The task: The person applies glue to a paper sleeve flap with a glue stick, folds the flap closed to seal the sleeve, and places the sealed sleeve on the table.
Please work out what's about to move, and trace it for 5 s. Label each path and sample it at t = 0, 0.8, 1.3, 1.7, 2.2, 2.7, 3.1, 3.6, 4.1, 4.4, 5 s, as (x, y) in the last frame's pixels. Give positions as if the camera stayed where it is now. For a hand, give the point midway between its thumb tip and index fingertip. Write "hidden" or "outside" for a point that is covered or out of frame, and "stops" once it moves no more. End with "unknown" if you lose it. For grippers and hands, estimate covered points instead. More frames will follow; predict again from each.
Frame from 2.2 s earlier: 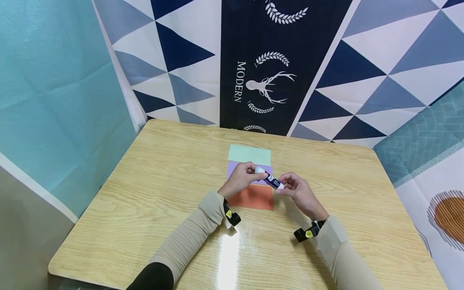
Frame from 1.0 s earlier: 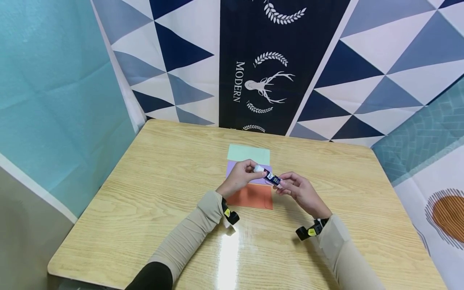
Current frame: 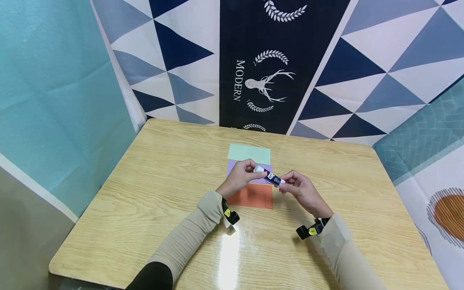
right hand: (288, 183) (288, 180) (287, 182) (287, 182) (284, 182) (279, 180) (277, 179) (277, 179) (278, 179) (279, 178) (285, 177)

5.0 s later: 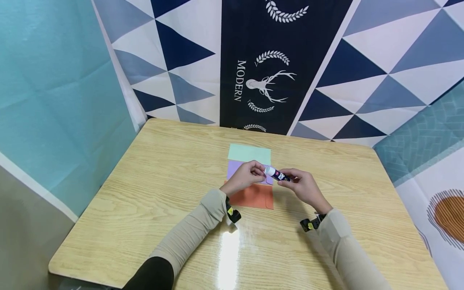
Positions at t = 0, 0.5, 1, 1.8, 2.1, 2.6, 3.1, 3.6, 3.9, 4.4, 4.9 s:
glue stick: (278, 175) (285, 174) (294, 176) (301, 184) (303, 187) (305, 190) (303, 188) (302, 186) (300, 186) (296, 184) (293, 181)
dark blue glue stick cap: hidden hidden (290, 177) (290, 177) (290, 177) (293, 175) (285, 176) (280, 171) (278, 168) (272, 166) (267, 165)
left hand: (273, 175) (272, 171) (275, 170) (292, 169) (298, 172) (306, 176) (295, 178) (292, 173) (290, 168) (283, 166) (278, 165)
right hand: (286, 178) (293, 176) (301, 178) (310, 187) (311, 190) (313, 192) (311, 190) (311, 190) (308, 189) (304, 186) (301, 183)

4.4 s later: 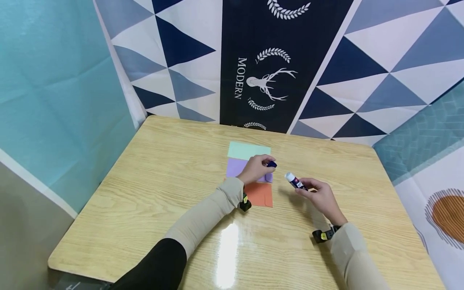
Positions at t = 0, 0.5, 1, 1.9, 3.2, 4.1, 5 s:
glue stick: (296, 182) (293, 179) (290, 179) (285, 181) (281, 183) stops
dark blue glue stick cap: (272, 164) (267, 163) (264, 168) (268, 174) stops
left hand: (283, 164) (278, 164) (274, 168) (279, 176) stops
right hand: (304, 185) (301, 182) (298, 181) (292, 182) (287, 185) stops

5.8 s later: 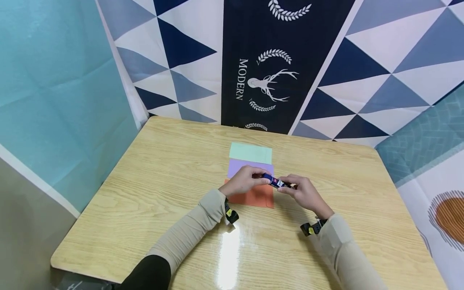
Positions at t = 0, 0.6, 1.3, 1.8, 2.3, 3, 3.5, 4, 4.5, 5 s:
glue stick: (281, 184) (280, 185) (280, 187) (282, 186) (284, 185) (290, 175) (301, 176) (307, 178) (310, 180) (310, 182)
dark blue glue stick cap: (267, 177) (266, 178) (267, 180) (270, 181) (272, 179) (279, 169) (291, 169) (297, 172) (301, 175) (301, 175)
left hand: (279, 179) (276, 179) (278, 180) (278, 180) (278, 177) (271, 170) stops
right hand: (284, 185) (282, 185) (283, 187) (285, 187) (288, 186) (296, 177) (308, 177) (313, 179) (317, 182) (318, 183)

